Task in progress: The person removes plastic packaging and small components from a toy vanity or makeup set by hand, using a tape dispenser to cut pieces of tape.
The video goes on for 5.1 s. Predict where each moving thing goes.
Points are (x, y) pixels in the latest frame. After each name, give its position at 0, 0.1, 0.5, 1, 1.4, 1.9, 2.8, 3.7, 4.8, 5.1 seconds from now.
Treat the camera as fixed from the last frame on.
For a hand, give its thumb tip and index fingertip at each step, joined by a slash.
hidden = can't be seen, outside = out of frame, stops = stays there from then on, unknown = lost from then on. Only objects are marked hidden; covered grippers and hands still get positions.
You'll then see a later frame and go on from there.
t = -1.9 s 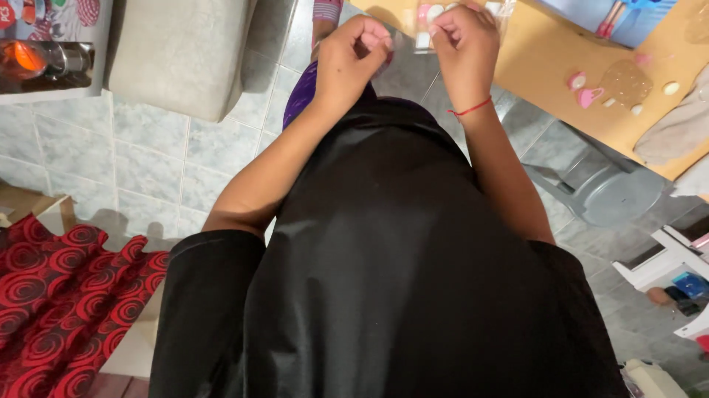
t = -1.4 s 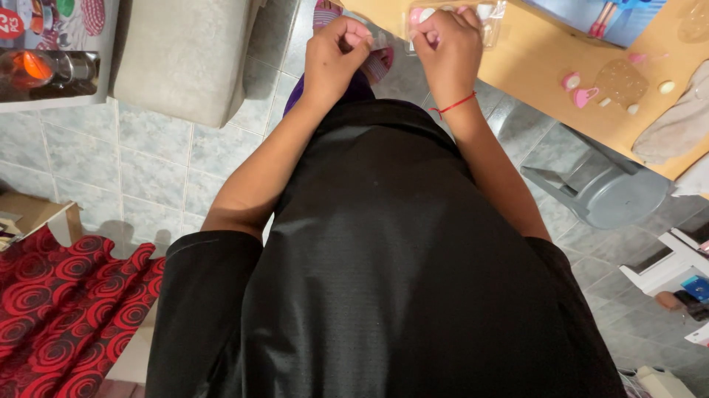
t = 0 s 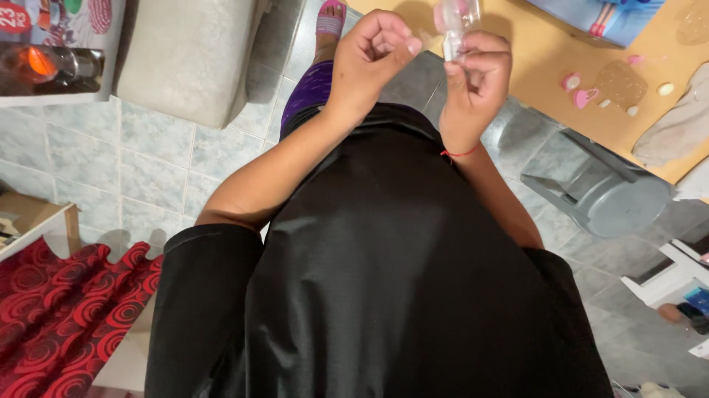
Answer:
clear blister pack of toy dishes: (456, 22) (472, 24) (494, 38) (513, 30) (523, 17) (534, 24) (534, 44) (513, 75) outside outside
piece of clear tape: (430, 40) (439, 42) (476, 84) (497, 74) (493, 32) (498, 42) (508, 68) hidden hidden hidden
left hand: (418, 43)/(407, 39) (424, 45)/(412, 38) (475, 99)/(462, 86) (490, 88)/(479, 78) (492, 40)/(480, 35) (482, 51)/(474, 45) (500, 72)/(490, 69) (504, 94)/(517, 61) (496, 28)/outside outside
right hand: (454, 60)/(464, 66) (467, 62)/(474, 67) (488, 71)/(480, 80) (501, 62)/(495, 73) (483, 45)/(470, 42) (531, 63)/(524, 61) (541, 91)/(543, 86) (517, 93)/(548, 47) (539, 10)/(528, 18) outside

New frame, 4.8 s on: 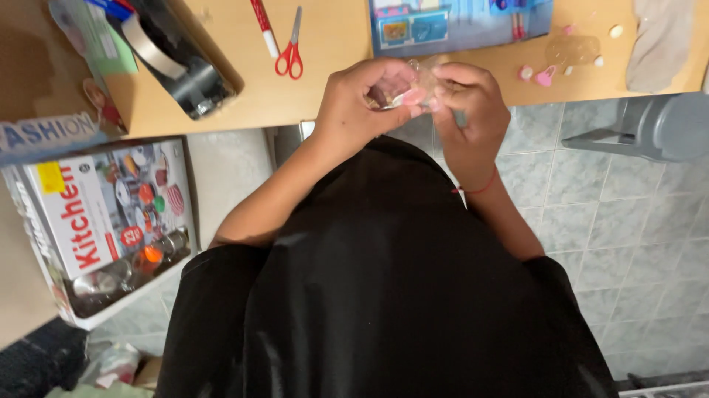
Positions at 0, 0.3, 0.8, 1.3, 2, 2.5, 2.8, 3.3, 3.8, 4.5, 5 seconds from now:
clear blister pack of toy dishes: (408, 88) (399, 74) (394, 33) (437, 51) (703, 52) (695, 5) outside outside (652, 18) (640, 44) (632, 39)
left hand: (421, 110)/(415, 79) (411, 94)/(414, 60) (368, 40)/outside (416, 32)/outside (655, 31)/(637, 34) (638, 17)/outside (623, 28)/outside (631, 77)/(630, 52) (636, 74)/(633, 64) (640, 85)/(634, 73) (628, 75)/(628, 60)
right hand: (438, 95)/(437, 97) (423, 90)/(437, 40) (430, 79)/(446, 53) (484, 93)/(470, 87) outside outside outside outside outside (689, 30)/(647, 18) (686, 23)/(645, 11)

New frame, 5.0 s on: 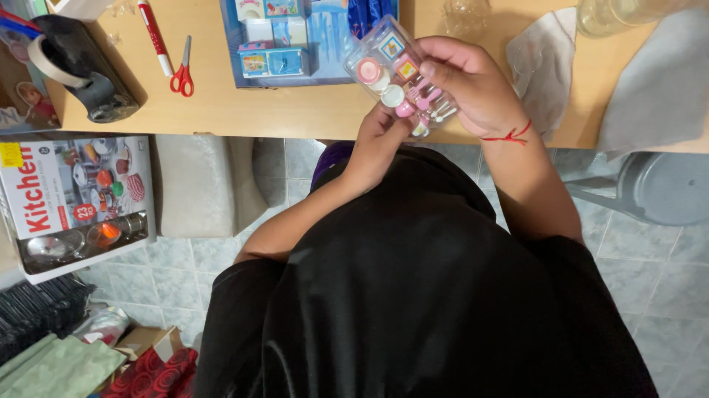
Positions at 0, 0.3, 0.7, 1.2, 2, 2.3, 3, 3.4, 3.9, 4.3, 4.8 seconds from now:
clear blister pack of toy dishes: (400, 80) (376, 83) (381, 77) (372, 3) (318, 17) (317, 22) (329, 31) stops
left hand: (414, 115)/(420, 100) (401, 107)/(403, 94) (338, 104)/(338, 90) (286, 97)/(286, 82) (256, 94)/(269, 86) (280, 88)/(284, 68) (298, 75)/(297, 38) (320, 68)/(310, 35) (320, 71)/(309, 43) (310, 73)/(298, 47) (306, 69)/(297, 48)
right hand: (420, 68)/(403, 54) (430, 82)/(420, 53) (419, 78)/(419, 56) (405, 31)/(415, 10) (329, 57)/(314, 20) (319, 61)/(311, 24) (334, 67)/(319, 35) (329, 70)/(316, 36) (338, 70)/(326, 36) (327, 57)/(312, 35) (329, 62)/(312, 35)

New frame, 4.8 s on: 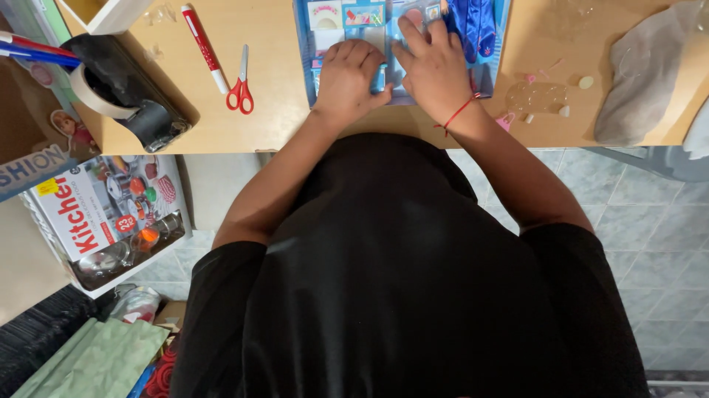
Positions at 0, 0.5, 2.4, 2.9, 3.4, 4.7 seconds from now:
clear blister pack of toy dishes: (417, 42) (415, 45) (405, 41) (412, 39) (412, 42) (398, 32)
left hand: (389, 84)/(380, 61) (394, 94)/(376, 59) (369, 31)/(367, 9) (408, 59)/(408, 9) (408, 58)/(408, 12) (229, 134)/(230, 122)
right hand: (412, 72)/(396, 45) (416, 74)/(401, 53) (405, 39)/(400, 8) unknown

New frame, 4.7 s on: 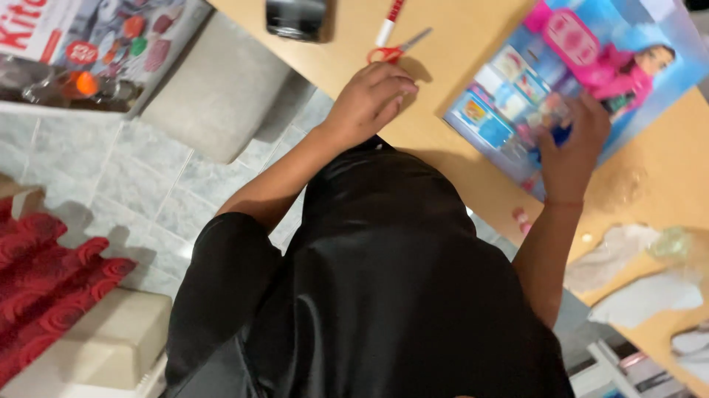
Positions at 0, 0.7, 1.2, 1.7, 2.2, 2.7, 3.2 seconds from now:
red-handled scissors: (394, 51) (394, 51) (394, 51) (394, 51) (394, 51) (394, 72) (393, 69)
left hand: (398, 96)/(413, 89) (286, 41)/(272, 22) (272, 59)/(276, 21) (290, 55)/(289, 49) (304, 61)/(301, 59) (303, 61)/(296, 65) unknown
right hand: (537, 126)/(562, 99) (291, 15)/(296, 18) (289, 49)/(293, 52) (300, 65)/(298, 49) (316, 106)/(313, 111) (383, 101)/(386, 90) (403, 79)/(409, 81)

